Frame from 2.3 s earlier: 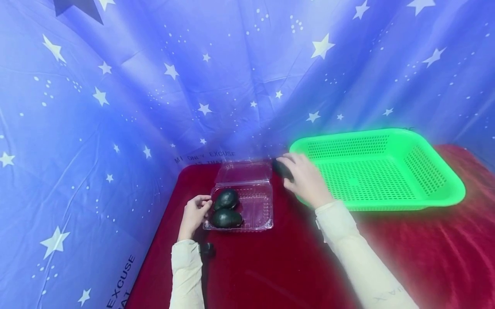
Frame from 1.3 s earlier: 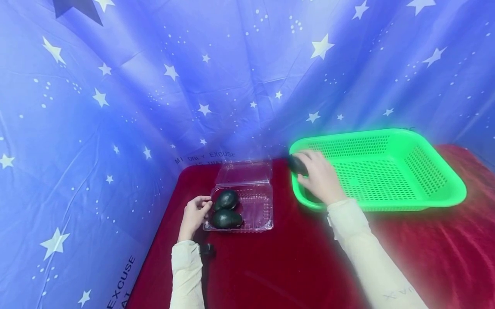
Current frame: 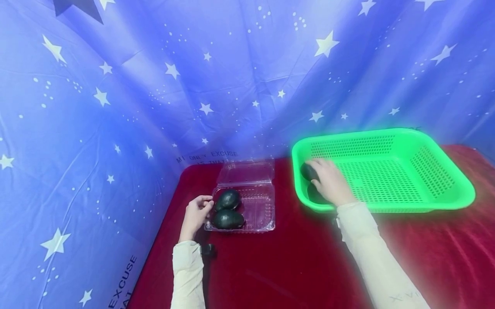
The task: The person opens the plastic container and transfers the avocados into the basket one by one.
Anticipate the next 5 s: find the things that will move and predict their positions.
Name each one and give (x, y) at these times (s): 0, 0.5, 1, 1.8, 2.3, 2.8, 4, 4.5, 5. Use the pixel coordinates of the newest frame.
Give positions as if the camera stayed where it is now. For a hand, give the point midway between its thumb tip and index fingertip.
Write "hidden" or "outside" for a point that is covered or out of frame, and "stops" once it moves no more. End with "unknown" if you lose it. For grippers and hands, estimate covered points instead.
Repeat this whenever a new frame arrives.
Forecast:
right hand: (316, 171) (318, 178) (315, 176) (293, 174) (281, 182) (270, 193) (245, 216) (241, 218) (237, 219)

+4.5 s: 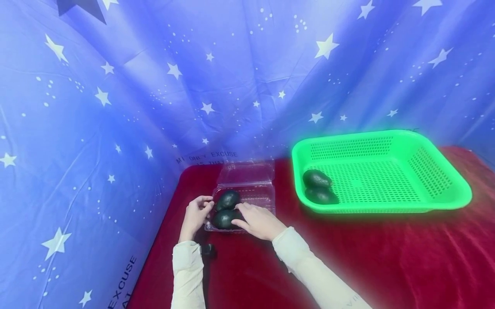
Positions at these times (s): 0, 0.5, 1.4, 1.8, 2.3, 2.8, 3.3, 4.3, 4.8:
dark green avocado: (227, 220) (227, 220) (226, 220) (226, 219) (226, 218) (233, 211) (245, 202) (265, 192) (278, 188)
right hand: (241, 217) (237, 219) (231, 221) (228, 218) (229, 218) (236, 212) (248, 204) (269, 191) (283, 186)

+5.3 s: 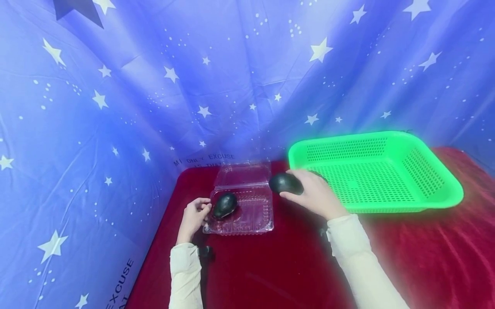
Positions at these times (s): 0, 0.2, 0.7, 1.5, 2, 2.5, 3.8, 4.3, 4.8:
dark green avocado: (285, 185) (290, 183) (298, 181) (311, 183) (316, 184) (322, 184) (331, 180) (333, 180) (335, 183)
right hand: (290, 183) (294, 181) (302, 180) (314, 183) (320, 185) (325, 182) (336, 176) (338, 176) (342, 181)

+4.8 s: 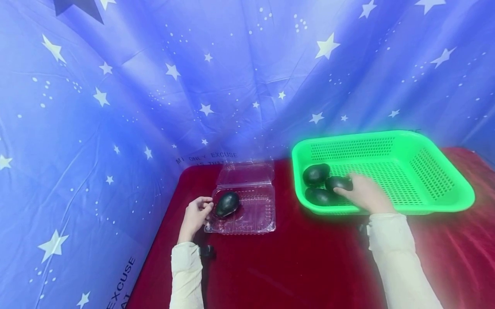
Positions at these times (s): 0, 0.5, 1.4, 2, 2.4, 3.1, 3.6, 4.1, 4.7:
right hand: (347, 182) (348, 180) (328, 174) (308, 175) (292, 183) (274, 194) (264, 200) (256, 205) (246, 209)

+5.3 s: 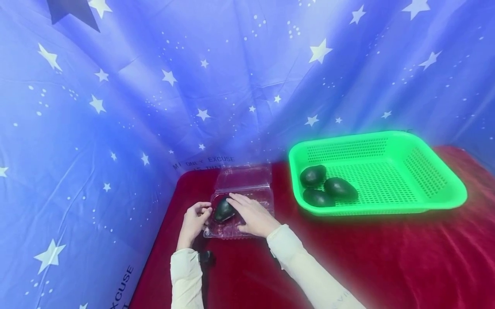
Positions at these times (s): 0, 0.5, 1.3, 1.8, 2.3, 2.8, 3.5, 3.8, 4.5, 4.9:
dark green avocado: (226, 209) (224, 211) (225, 218) (230, 211) (242, 204) (252, 198) (267, 193) (274, 191) (293, 183) (303, 182)
right hand: (238, 215) (233, 218) (233, 219) (237, 213) (249, 204) (260, 198) (275, 192) (282, 190) (300, 184) (309, 183)

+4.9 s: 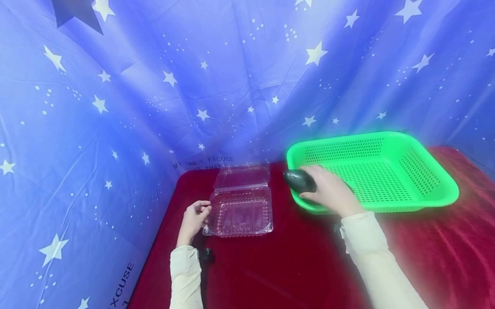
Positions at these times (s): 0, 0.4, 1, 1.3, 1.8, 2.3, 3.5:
dark green avocado: (300, 181) (310, 180) (320, 181) (325, 180) (328, 183) (332, 186) (330, 189)
right hand: (306, 182) (316, 182) (327, 182) (332, 182) (333, 187) (339, 189) (340, 183)

